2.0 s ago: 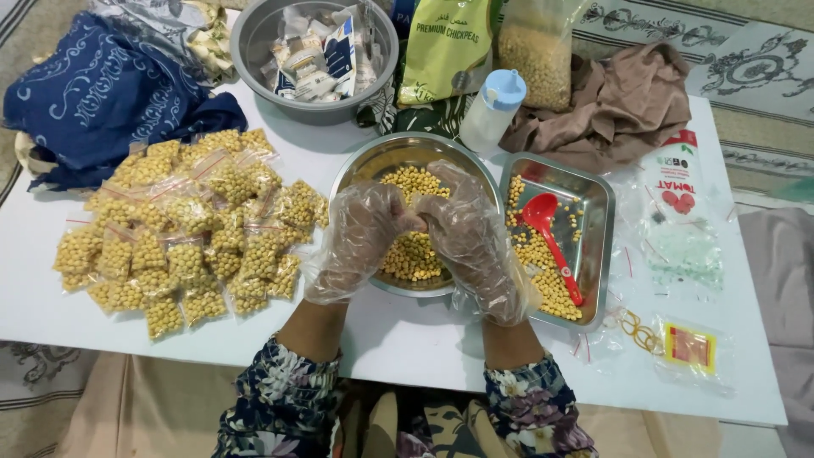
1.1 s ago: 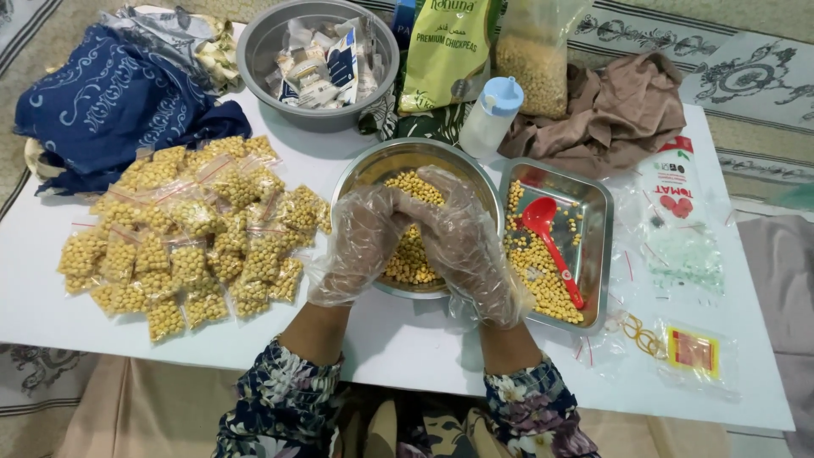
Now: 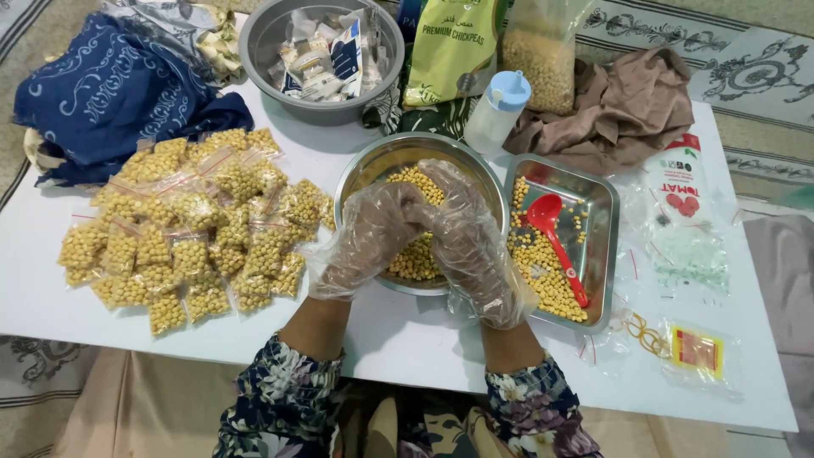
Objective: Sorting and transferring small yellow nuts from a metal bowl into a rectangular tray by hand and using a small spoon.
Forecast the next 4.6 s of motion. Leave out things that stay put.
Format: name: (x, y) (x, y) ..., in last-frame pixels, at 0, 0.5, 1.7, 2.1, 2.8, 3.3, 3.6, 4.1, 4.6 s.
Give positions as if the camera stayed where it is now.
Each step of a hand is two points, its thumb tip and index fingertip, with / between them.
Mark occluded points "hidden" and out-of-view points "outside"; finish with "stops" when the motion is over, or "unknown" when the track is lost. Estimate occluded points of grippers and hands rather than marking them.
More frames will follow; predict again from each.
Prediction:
small clear zip bag of chickpeas: (418, 221) (419, 214) (401, 212) (399, 204) (415, 192) (418, 193) (408, 195) (419, 205) (412, 208)
left hand: (421, 221)/(420, 199) (426, 218)/(413, 211) (407, 205)/(392, 196) (402, 194)/(393, 174) (435, 194)/(415, 189) (423, 199)/(414, 190) (408, 206)/(411, 185) (420, 211)/(420, 197) (405, 209)/(406, 194)
right hand: (422, 204)/(400, 206) (441, 197)/(410, 195) (475, 210)/(469, 205) (437, 207)/(413, 193) (448, 201)/(437, 194) (475, 193)/(456, 187) (469, 208)/(435, 197) (446, 189)/(431, 176) (452, 210)/(437, 215)

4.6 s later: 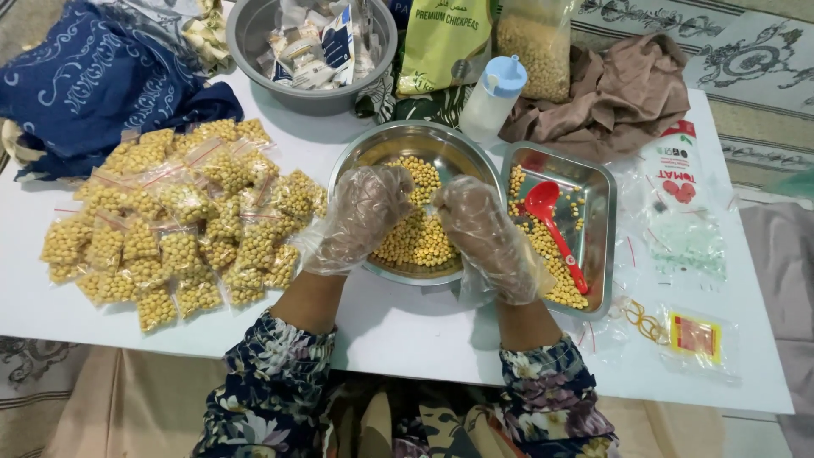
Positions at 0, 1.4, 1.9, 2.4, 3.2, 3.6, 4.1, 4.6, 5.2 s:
small clear zip bag of chickpeas: (407, 200) (397, 190) (425, 210) (394, 193) (393, 189) (422, 212) (398, 196) (421, 212) (413, 200)
left hand: (400, 201)/(401, 186) (385, 183)/(387, 170) (431, 219)/(425, 198) (398, 186)/(396, 178) (402, 178)/(398, 171) (426, 215)/(422, 204) (401, 196)/(399, 175) (428, 226)/(438, 207) (417, 208)/(419, 191)
right hand: (447, 201)/(432, 206) (483, 196)/(436, 184) (433, 194)/(427, 190) (448, 221)/(421, 216) (421, 235)/(424, 207) (434, 208)/(425, 199) (443, 229)/(426, 225) (430, 199)/(421, 185) (428, 219)/(421, 218)

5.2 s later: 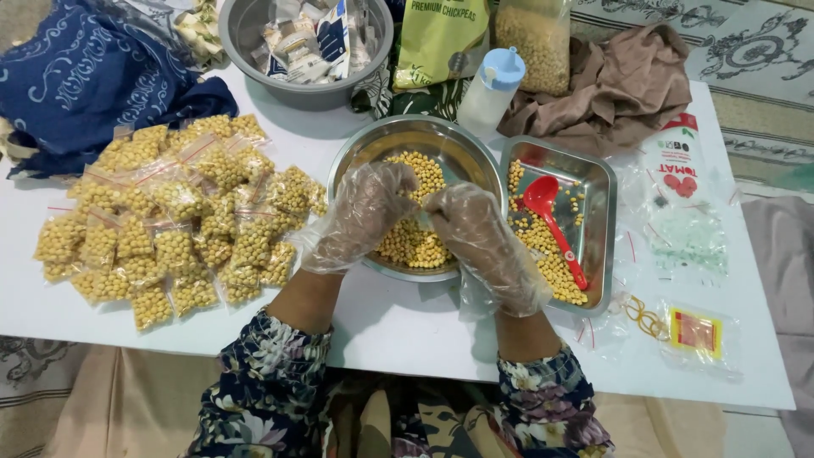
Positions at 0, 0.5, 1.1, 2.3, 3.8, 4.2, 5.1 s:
small clear zip bag of chickpeas: (411, 195) (405, 192) (416, 204) (429, 203) (432, 195) stops
left hand: (415, 202)/(416, 185) (414, 196)/(414, 180) (432, 220)/(430, 198) (425, 194)/(433, 184) (421, 172)/(424, 170) (427, 177)/(431, 174) (420, 167)/(426, 167)
right hand: (426, 214)/(419, 213) (449, 208)/(446, 204) (417, 196)/(418, 185) (428, 190)/(426, 177) (425, 195)/(433, 179) (419, 201)/(422, 185) (421, 199)/(430, 179)

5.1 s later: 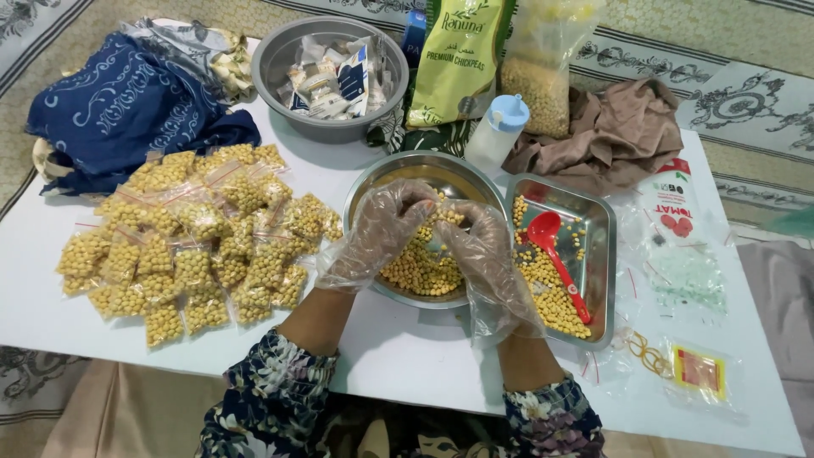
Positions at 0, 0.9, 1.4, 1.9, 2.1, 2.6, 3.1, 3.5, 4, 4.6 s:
left hand: (429, 198)/(435, 198) (430, 200)/(433, 201) (429, 201)/(431, 201) (434, 203)/(437, 201) (435, 209)/(437, 202) (441, 212)/(440, 209) (434, 205)/(437, 202) (429, 204)/(434, 201) (429, 204)/(435, 198) (428, 195)/(431, 194)
right hand: (429, 227)/(438, 210) (435, 218)/(438, 207) (429, 223)/(433, 208) (436, 214)/(445, 210) (438, 214)/(444, 206) (452, 209)/(455, 209) (442, 212)/(443, 215) (446, 211)/(447, 209) (441, 211)/(442, 209) (450, 208)/(447, 211)

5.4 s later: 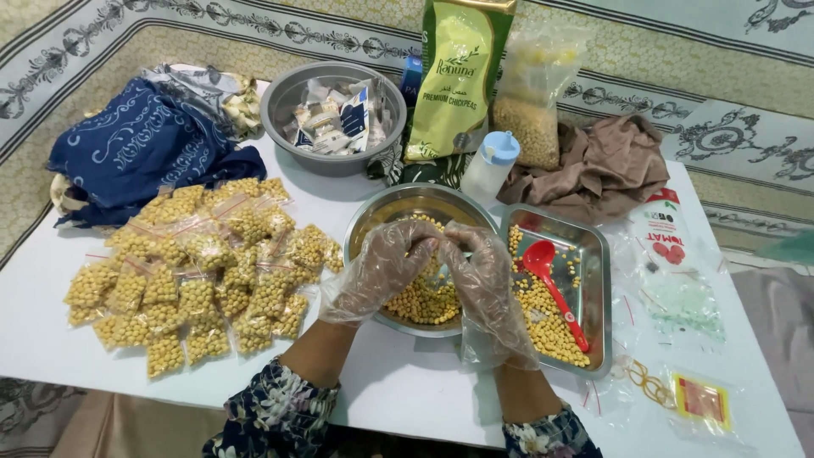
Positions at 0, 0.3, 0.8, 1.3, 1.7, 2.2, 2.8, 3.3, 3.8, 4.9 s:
small clear zip bag of chickpeas: (438, 256) (436, 255) (432, 257) (434, 254) (431, 249) (433, 255) (326, 278) (225, 250) hidden hidden
left hand: (434, 237)/(441, 231) (432, 233)/(436, 232) (438, 234)/(438, 232) (426, 241)/(429, 236) (426, 234)/(427, 230) (429, 245)/(425, 239) (319, 259)/(314, 260) (226, 237)/(209, 240) (324, 283)/(289, 285) (663, 286)/(658, 303)
right hand: (444, 244)/(447, 233) (444, 245)/(444, 241) (439, 245)/(437, 243) (443, 245)/(440, 244) (444, 244)/(445, 240) (446, 244)/(448, 242) (340, 264)/(330, 259) (247, 257)/(229, 245) (333, 293)/(315, 279) (674, 316)/(674, 301)

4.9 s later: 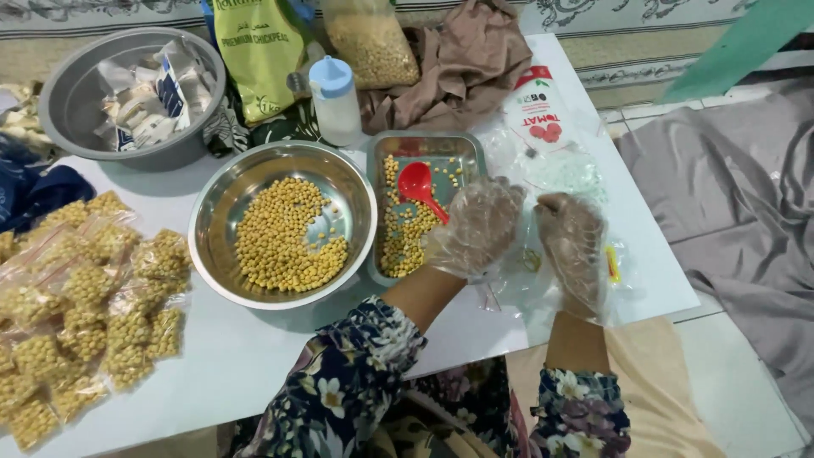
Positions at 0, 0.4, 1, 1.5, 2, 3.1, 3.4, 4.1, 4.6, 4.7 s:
small empty clear zip bag: (530, 211) (524, 208) (511, 204) (276, 211) (256, 224) (250, 222) (259, 229) (255, 227) (261, 216) (257, 220)
left hand: (505, 190)/(505, 208) (528, 190)/(522, 189) (508, 202)/(508, 188) (273, 198)/(275, 185) (244, 222)/(236, 224) (252, 220)/(241, 229) (273, 206)/(246, 227) (243, 210)/(246, 211) (287, 216)/(254, 184) (276, 218)/(255, 189)
right hand: (542, 211)/(541, 196) (525, 205)/(518, 211) (515, 202)/(526, 177) (285, 194)/(276, 172) (266, 211)/(254, 192) (254, 210)/(231, 205) (248, 215)/(238, 218) (269, 222)/(263, 211) (271, 225)/(263, 211) (258, 228)/(253, 217)

